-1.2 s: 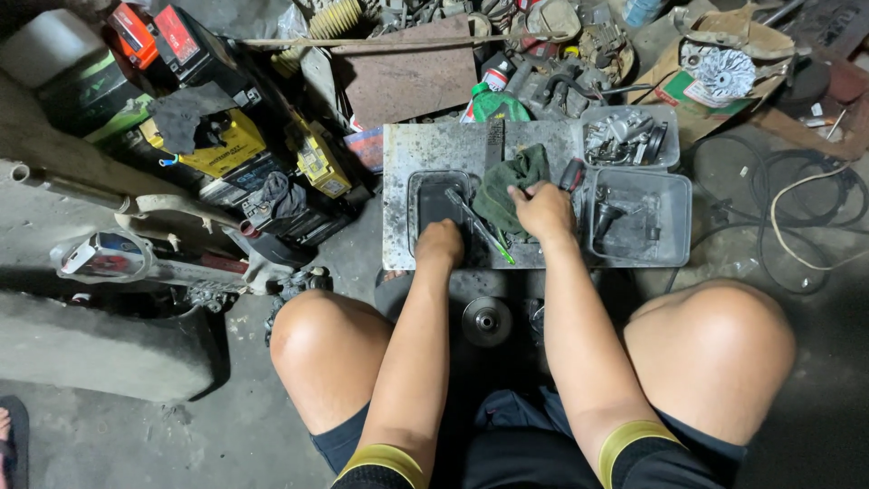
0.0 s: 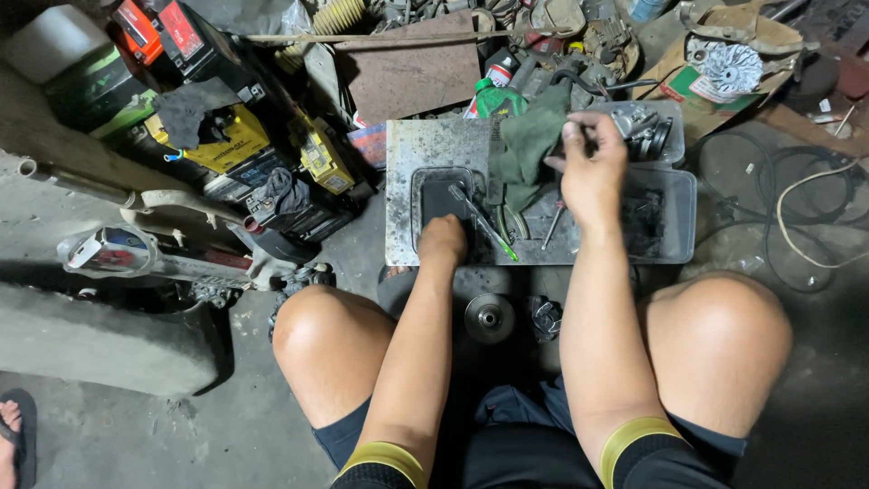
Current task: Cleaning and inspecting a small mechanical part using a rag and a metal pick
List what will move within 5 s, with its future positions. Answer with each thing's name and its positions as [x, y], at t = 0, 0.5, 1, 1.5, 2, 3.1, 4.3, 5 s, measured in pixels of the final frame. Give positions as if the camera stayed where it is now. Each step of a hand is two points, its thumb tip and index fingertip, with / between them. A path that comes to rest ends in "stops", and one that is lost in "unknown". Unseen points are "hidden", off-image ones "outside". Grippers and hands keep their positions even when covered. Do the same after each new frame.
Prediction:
dark green rag: [527, 147] [527, 177] [527, 188] [511, 185] [505, 175] [518, 180] [516, 199] [525, 184]
small metal part: hidden hidden hidden [484, 182] [484, 180] [493, 174] [502, 166] [497, 158]
left hand: [450, 232]/[449, 235] [452, 230]/[451, 234] [439, 210]/[443, 209] [484, 183]/[485, 177] [489, 178]/[490, 174] [500, 178]/[492, 159] [499, 167]/[500, 169] [496, 159]/[503, 162]
right hand: [575, 126]/[571, 116] [551, 163]/[550, 159] [546, 163]/[545, 155] [514, 167]/[514, 144] [511, 177]/[503, 142] [531, 164]/[521, 147] [512, 169]/[505, 155] [519, 153]/[530, 139]

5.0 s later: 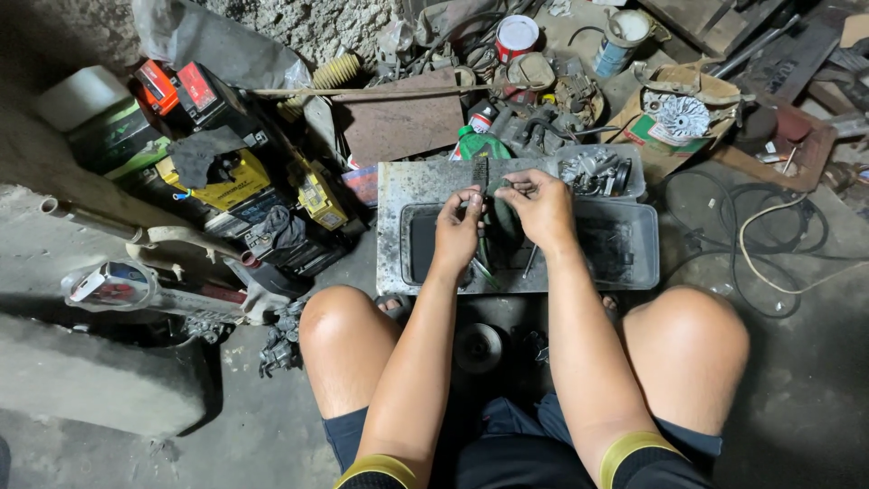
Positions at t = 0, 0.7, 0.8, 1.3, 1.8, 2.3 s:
dark green rag: [502, 217] [498, 201] [498, 201] [496, 202] [499, 202] [496, 192]
left hand: [476, 195]/[482, 198] [475, 189]/[481, 192] [473, 188]/[480, 191] [476, 186]/[480, 190] [486, 186]/[493, 188] [473, 179]/[480, 176]
right hand: [496, 190]/[506, 178] [505, 183]/[508, 160] [505, 181]/[505, 160] [506, 177]/[496, 165] [504, 173]/[492, 168] [487, 185]/[491, 164]

